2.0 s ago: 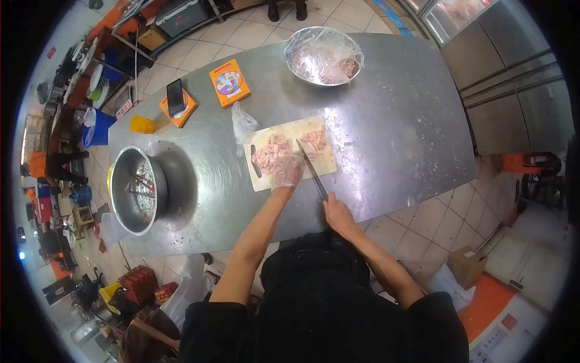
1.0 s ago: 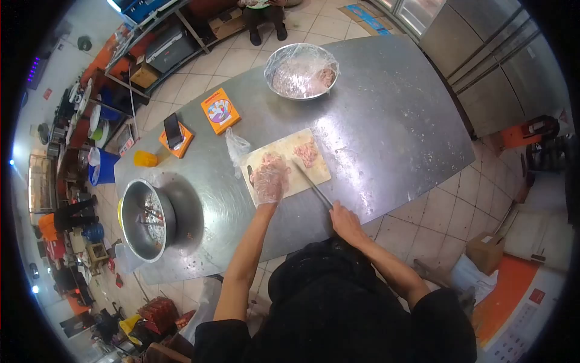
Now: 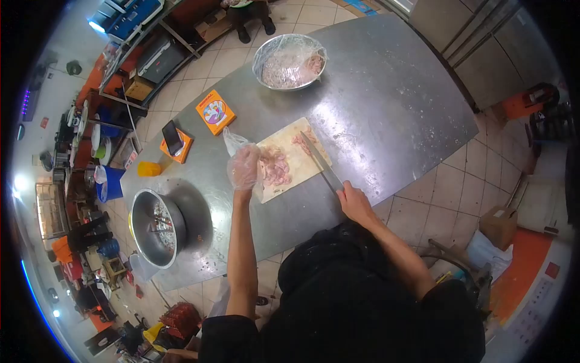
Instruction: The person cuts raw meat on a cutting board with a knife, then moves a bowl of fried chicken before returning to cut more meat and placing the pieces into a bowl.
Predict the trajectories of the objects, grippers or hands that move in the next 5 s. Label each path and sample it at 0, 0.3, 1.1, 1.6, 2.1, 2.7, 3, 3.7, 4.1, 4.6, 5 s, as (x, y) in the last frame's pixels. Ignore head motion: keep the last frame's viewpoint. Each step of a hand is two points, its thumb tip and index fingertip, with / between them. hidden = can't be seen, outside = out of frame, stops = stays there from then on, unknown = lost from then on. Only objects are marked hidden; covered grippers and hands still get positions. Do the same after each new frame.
long knife with red handle: (325, 167) (325, 169) (324, 170) (324, 168) (327, 167) (321, 176) (311, 196) (320, 175) (319, 163) (311, 173) (298, 159)
raw meat scrap: (251, 152) (248, 150) (252, 152) (262, 144) (259, 158) (257, 140) (231, 144) (257, 140) stops
left hand: (256, 147)/(259, 151) (254, 144)/(256, 148) (253, 151)/(249, 140) (259, 158)/(253, 124) (265, 157)/(256, 152) (263, 145)/(261, 143) (224, 136)/(233, 140) (301, 162)/(293, 163) (274, 170)/(268, 172) (294, 159)/(291, 154) (291, 161)/(291, 156)
right hand: (339, 189)/(346, 189) (339, 190)/(346, 189) (337, 192)/(345, 191) (336, 191)/(343, 191) (338, 190)/(346, 190) (337, 197)/(343, 194) (327, 212)/(334, 207) (336, 194)/(344, 192) (332, 184)/(339, 183) (324, 196)/(330, 193) (313, 179)/(317, 177)

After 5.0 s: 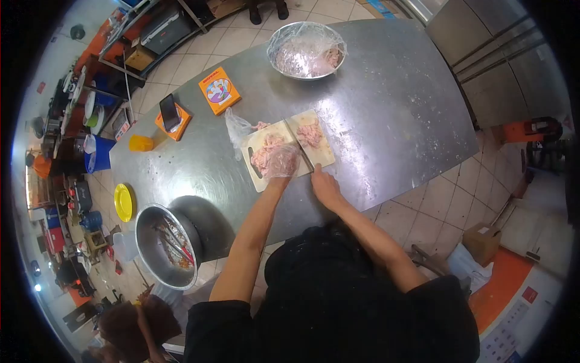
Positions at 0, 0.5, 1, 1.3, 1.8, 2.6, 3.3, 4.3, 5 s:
long knife with red handle: (302, 152) (328, 181) (319, 164) (312, 167) (301, 157) (313, 166) (328, 153) (297, 146) (310, 163)
left hand: (294, 152)/(294, 147) (288, 155)/(289, 148) (289, 155)/(282, 147) (286, 154)/(284, 152) (289, 153)/(293, 146) (289, 149)/(285, 148) (289, 145)/(284, 145) (287, 163)/(283, 150) (286, 161)/(282, 152)
right hand: (315, 174)/(319, 172) (342, 203)/(347, 202) (331, 186)/(336, 184) (326, 191)/(331, 189) (315, 181)/(318, 178) (328, 188)/(333, 186) (339, 180)/(345, 179) (313, 165)/(314, 162) (326, 186)/(329, 183)

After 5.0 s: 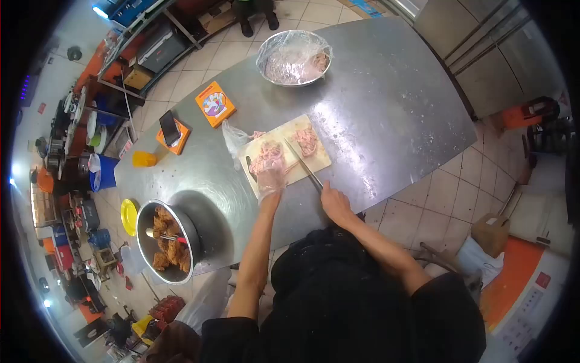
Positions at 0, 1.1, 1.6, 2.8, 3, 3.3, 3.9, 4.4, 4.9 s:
long knife with red handle: (306, 167) (308, 161) (301, 167) (310, 179) (319, 171) (313, 175) (307, 163) (310, 162) (316, 159)
left hand: (283, 167)/(278, 158) (293, 156)/(284, 160) (287, 153)/(279, 150) (277, 168)/(278, 163) (280, 189)/(280, 184) (281, 180)/(278, 180) (287, 153)/(283, 159) (287, 154)/(285, 160) (288, 154)/(285, 155)
right hand: (324, 188)/(326, 184) (324, 183)/(330, 182) (318, 188)/(322, 187) (331, 194)/(336, 191) (335, 190)/(339, 188) (332, 192)/(338, 190) (326, 185)/(332, 181) (326, 180)/(332, 180) (330, 178)/(336, 177)

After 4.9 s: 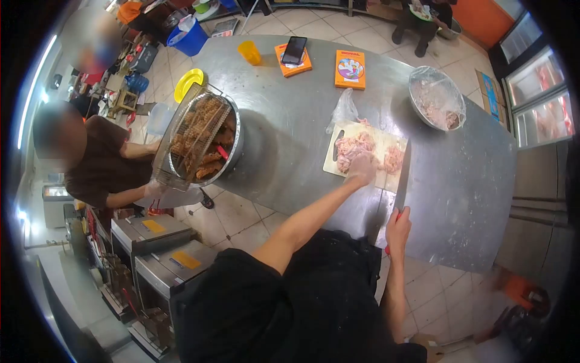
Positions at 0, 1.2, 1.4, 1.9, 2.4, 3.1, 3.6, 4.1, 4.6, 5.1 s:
long knife with red handle: (402, 184) (347, 177) (347, 177) (347, 177) (347, 177) (373, 156) (390, 162) (393, 183) (398, 175) (382, 181)
metal tongs with red handles: (222, 152) hidden hidden (198, 142) (182, 138) stops
left hand: (378, 160)/(372, 158) (291, 294)/(300, 295) (326, 306)/(330, 309) (318, 292)/(322, 290) (286, 276)/(292, 277) (310, 183)/(311, 187) (354, 178)/(356, 178) (372, 161)/(370, 151) (363, 162)/(360, 160) (372, 166)/(377, 163)
right hand: (396, 207)/(399, 209) (223, 165)/(224, 163) (235, 162)/(234, 159) (188, 144)/(188, 142) (168, 137)/(163, 137) (367, 193)/(378, 189) (388, 194)/(397, 185) (392, 213)/(399, 211) (391, 208)/(398, 203) (375, 211)/(380, 212)

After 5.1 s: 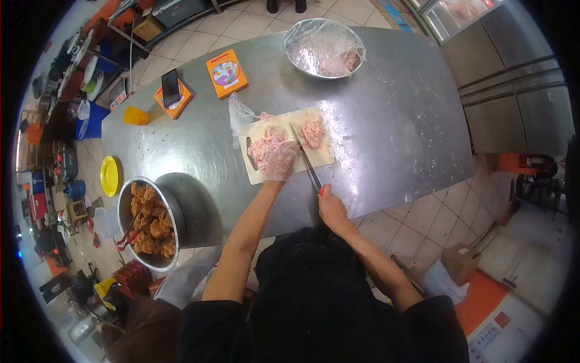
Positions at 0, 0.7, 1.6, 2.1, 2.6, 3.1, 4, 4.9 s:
long knife with red handle: (308, 163) (308, 168) (309, 168) (294, 138) (315, 181) (320, 160) (321, 161) (328, 164)
left hand: (293, 153)/(296, 148) (280, 167)/(287, 154) (294, 151)/(295, 145) (294, 154)/(295, 147) (277, 162)/(278, 158) (296, 154)/(294, 154) (273, 133)/(268, 130) (267, 126)/(261, 127)
right hand: (319, 193)/(325, 190) (324, 196)/(329, 191) (319, 200)/(325, 195) (307, 168)/(311, 164) (331, 209)/(336, 203) (331, 186)/(337, 182) (330, 190)/(337, 186) (336, 198)/(343, 191)

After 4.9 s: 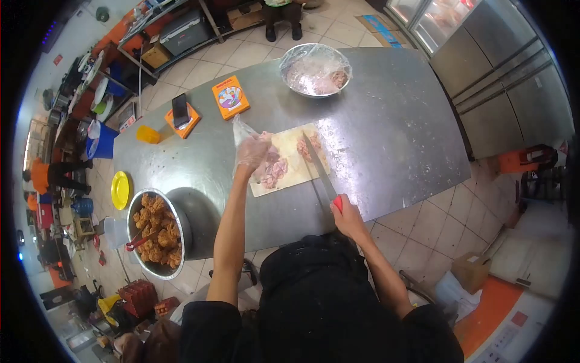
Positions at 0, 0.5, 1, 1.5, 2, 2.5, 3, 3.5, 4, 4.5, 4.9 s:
long knife with red handle: (322, 172) (320, 178) (322, 171) (305, 169) (329, 180) (329, 168) (330, 172) (333, 170) (327, 168) (317, 172) (318, 175)
left hand: (267, 141)/(261, 142) (271, 157)/(266, 154) (266, 132)/(273, 127) (285, 160)/(279, 154) (289, 158)/(287, 160) (306, 150)/(307, 148) (299, 163)/(295, 161) (279, 153)/(275, 154) (295, 163)/(299, 157) (282, 162)/(274, 156) (272, 174)/(274, 175)
right hand: (333, 203)/(338, 197) (331, 207)/(337, 200) (333, 204)/(339, 196) (318, 197)/(324, 191) (334, 201)/(338, 195) (336, 192)/(339, 192) (337, 197)/(340, 196) (340, 199)/(343, 196) (334, 198)/(339, 191) (329, 197)/(334, 193) (328, 198)/(333, 194)

